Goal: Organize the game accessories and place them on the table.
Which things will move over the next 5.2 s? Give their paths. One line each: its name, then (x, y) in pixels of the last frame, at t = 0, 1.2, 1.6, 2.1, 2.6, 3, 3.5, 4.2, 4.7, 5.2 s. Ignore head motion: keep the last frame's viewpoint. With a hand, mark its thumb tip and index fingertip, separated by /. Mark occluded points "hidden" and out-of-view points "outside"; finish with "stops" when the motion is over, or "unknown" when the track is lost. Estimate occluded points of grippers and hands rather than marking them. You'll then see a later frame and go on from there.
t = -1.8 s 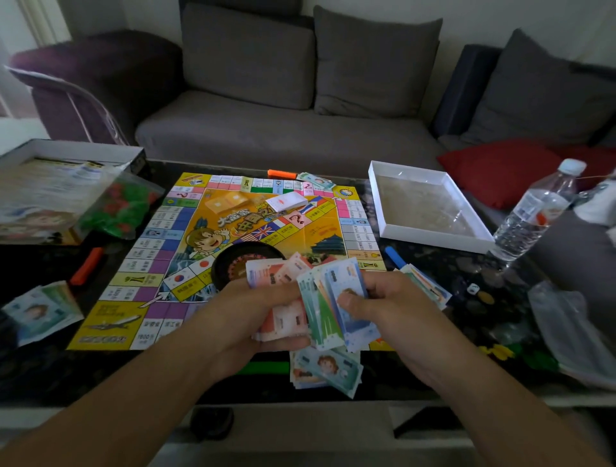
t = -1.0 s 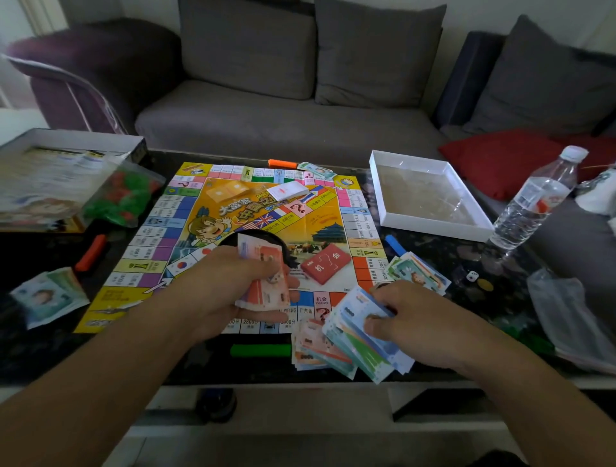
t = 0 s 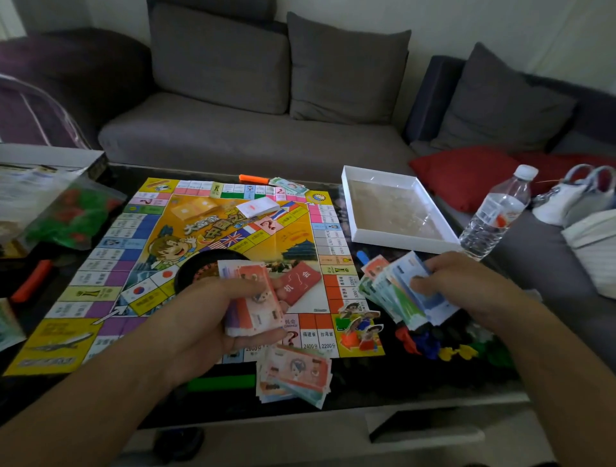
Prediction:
fan of play money with blue top note: (414, 291) (285, 281) (270, 247) (305, 190) (305, 191) (272, 208) (186, 292) (8, 338) (146, 275) (259, 266)
stack of red and purple play money: (250, 299) (217, 262) (215, 225) (210, 207) (214, 209) (205, 214) (117, 271) outside (35, 273) (208, 270)
red play banknote: (378, 269) (392, 292) stops
red play banknote: hidden (239, 242) (244, 207) (283, 182) (287, 186) stops
red play banknote: hidden hidden hidden hidden hidden hidden (133, 237) outside outside outside
left hand: (269, 288)/(276, 285) (248, 249)/(242, 246) (246, 209)/(243, 216) (222, 203)/(227, 201) (223, 203)/(227, 198) (223, 204)/(225, 198) (162, 257)/(170, 255) outside (67, 267)/(81, 256) (243, 266)/(249, 260)
right hand: (412, 286)/(426, 300) (278, 262)/(287, 275) (270, 241)/(257, 239) (301, 188)/(308, 190) (304, 187)/(308, 184) (275, 198)/(260, 200) (192, 280)/(176, 283) outside/(36, 318) (144, 262)/(142, 257) (256, 256)/(249, 254)

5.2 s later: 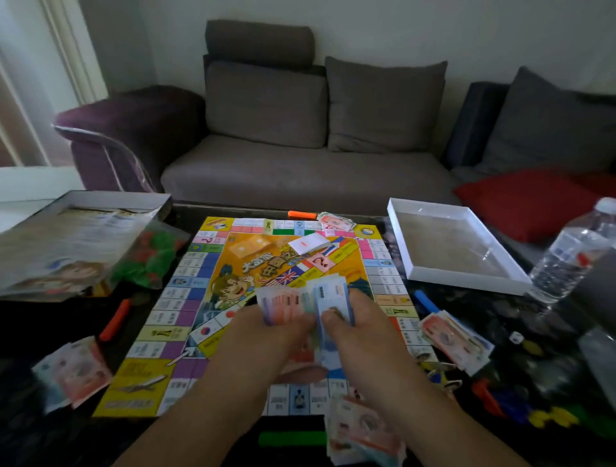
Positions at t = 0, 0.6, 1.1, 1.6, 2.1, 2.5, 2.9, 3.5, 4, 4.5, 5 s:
fan of play money with blue top note: (330, 313) (371, 318) (363, 319) (360, 322) (364, 319) (363, 322) (365, 323) (366, 339) (388, 352) (393, 404) (385, 360)
stack of red and purple play money: (284, 318) (314, 321) (310, 323) (304, 325) (299, 321) (294, 322) (298, 322) (300, 328) (301, 339) (296, 344) (315, 338)
purple play banknote: hidden hidden hidden hidden hidden hidden (327, 319) (328, 316) (352, 344) (370, 431) (387, 444)
left hand: (318, 315)/(323, 308) (331, 322)/(338, 315) (321, 325)/(328, 315) (334, 328)/(335, 315) (326, 316)/(334, 298) (326, 318)/(325, 300) (322, 313)/(324, 297) (327, 315)/(325, 300) (329, 325)/(332, 323) (314, 338)/(325, 341) (340, 328)/(341, 320)
right hand: (328, 303)/(319, 300) (363, 310)/(357, 304) (359, 305)/(348, 297) (356, 306)/(340, 298) (366, 304)/(349, 297) (364, 305)/(348, 301) (364, 308)/(348, 302) (362, 326)/(346, 321) (385, 340)/(369, 339) (389, 392)/(390, 397) (381, 349)/(362, 334)

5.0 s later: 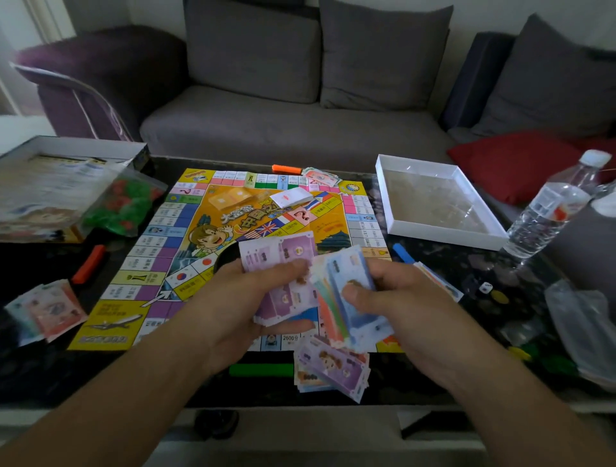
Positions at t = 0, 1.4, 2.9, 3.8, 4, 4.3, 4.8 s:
fan of play money with blue top note: (348, 299) (329, 310) (345, 180) (70, 318) (72, 320) (180, 265) (295, 241)
stack of red and purple play money: (281, 277) (271, 261) (244, 208) outside outside (59, 239) (246, 244)
purple play banknote: (300, 265) (430, 285) stops
purple play banknote: hidden (288, 246) (322, 178) stops
purple play banknote: hidden hidden hidden (48, 288) (45, 306) (67, 304) (67, 304)
left hand: (305, 267)/(308, 261) (301, 253)/(302, 255) (256, 202)/(256, 197) outside outside (61, 236)/(75, 226) (277, 237)/(282, 229)
right hand: (345, 289)/(328, 274) (324, 298)/(308, 289) (339, 176)/(339, 178) (76, 310)/(95, 304) (87, 311)/(96, 306) (160, 255)/(160, 252) (287, 222)/(278, 223)

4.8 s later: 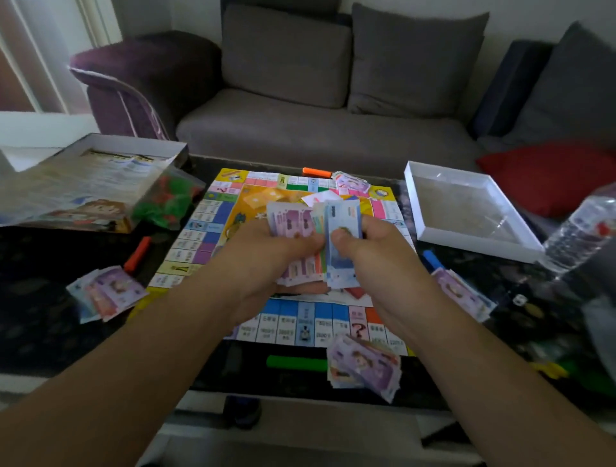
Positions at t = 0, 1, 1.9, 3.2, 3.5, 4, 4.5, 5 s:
fan of play money with blue top note: (340, 243) (375, 259) (376, 255) (393, 248) (383, 258) (380, 265) (382, 264) (367, 275)
stack of red and purple play money: (294, 243) (324, 251) (329, 249) (325, 242) (317, 239) (317, 251) (318, 255) (313, 251)
dark violet play banknote: hidden hidden hidden hidden hidden hidden (346, 242) (328, 230)
left hand: (324, 238)/(327, 231) (352, 247)/(355, 237) (352, 243)/(359, 235) (347, 240)/(350, 234) (342, 236)/(344, 227) (338, 247)/(345, 241) stops
right hand: (333, 224)/(326, 225) (372, 240)/(359, 239) (370, 240)/(357, 232) (391, 231)/(376, 223) (379, 240)/(364, 229) (377, 249)/(364, 245) (384, 250)/(372, 246) (370, 263)/(358, 256)

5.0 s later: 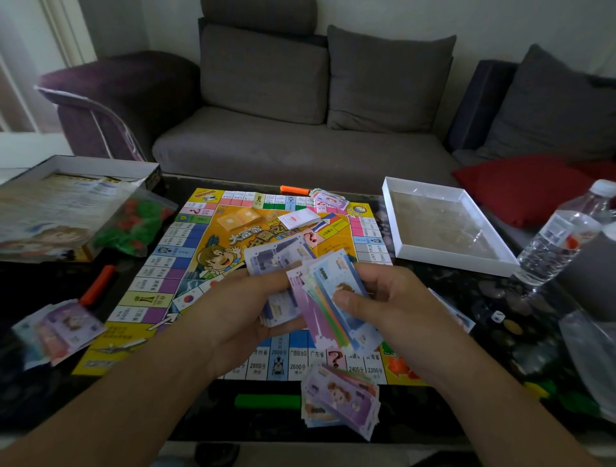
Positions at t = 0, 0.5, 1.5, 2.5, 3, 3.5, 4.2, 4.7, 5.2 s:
fan of play money with blue top note: (335, 302) (400, 368) (385, 324) (364, 323) (384, 313) (476, 323) (377, 315) (351, 306) (341, 322)
stack of red and purple play money: (277, 279) (248, 274) (298, 294) (307, 300) (301, 292) (304, 293) (313, 288) (284, 286) (279, 285)
dark violet play banknote: (294, 255) (338, 355) (349, 387) stops
dark violet play banknote: hidden hidden hidden (335, 273) (335, 257) (430, 307) hidden hidden (439, 312)
dark violet play banknote: hidden hidden hidden hidden hidden hidden hidden (322, 250) (304, 263)
left hand: (305, 272)/(312, 266) (267, 264)/(277, 274) (313, 289)/(321, 285) (326, 298)/(339, 292) (322, 283)/(332, 275) (319, 285)/(323, 276) (336, 286)/(347, 280) (302, 274)/(310, 269) (303, 274)/(311, 272)
right hand: (338, 290)/(324, 283) (383, 350)/(377, 354) (386, 313)/(364, 300) (368, 308)/(348, 299) (381, 302)/(362, 299) (472, 319)/(474, 324) (377, 302)/(351, 292) (352, 292)/(332, 288) (339, 308)/(319, 302)

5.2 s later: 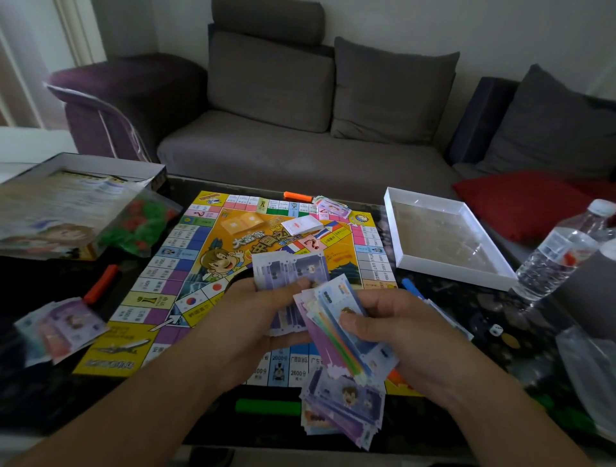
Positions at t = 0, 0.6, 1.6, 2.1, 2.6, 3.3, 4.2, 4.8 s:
fan of play money with blue top note: (345, 329) (353, 320) (357, 306) (361, 213) (357, 217) (319, 293) (309, 291) (242, 309)
stack of red and purple play money: (285, 291) (281, 289) (275, 283) (259, 237) (253, 239) (265, 285) (242, 276) (118, 266)
dark violet play banknote: (310, 270) (310, 265) (305, 259) (332, 201) stops
dark violet play banknote: hidden hidden hidden hidden hidden hidden (260, 254) (196, 264)
left hand: (308, 281)/(316, 279) (306, 280)/(311, 271) (301, 273)/(303, 267) (276, 236)/(275, 230) (267, 239)/(268, 238) (290, 282)/(300, 278) (270, 273)/(275, 273) (140, 248)/(156, 266)
right hand: (343, 316)/(323, 309) (351, 308)/(333, 302) (355, 296)/(340, 289) (352, 215)/(355, 216) (359, 216)/(361, 218) (317, 274)/(302, 271) (311, 278)/(294, 261) (242, 293)/(231, 284)

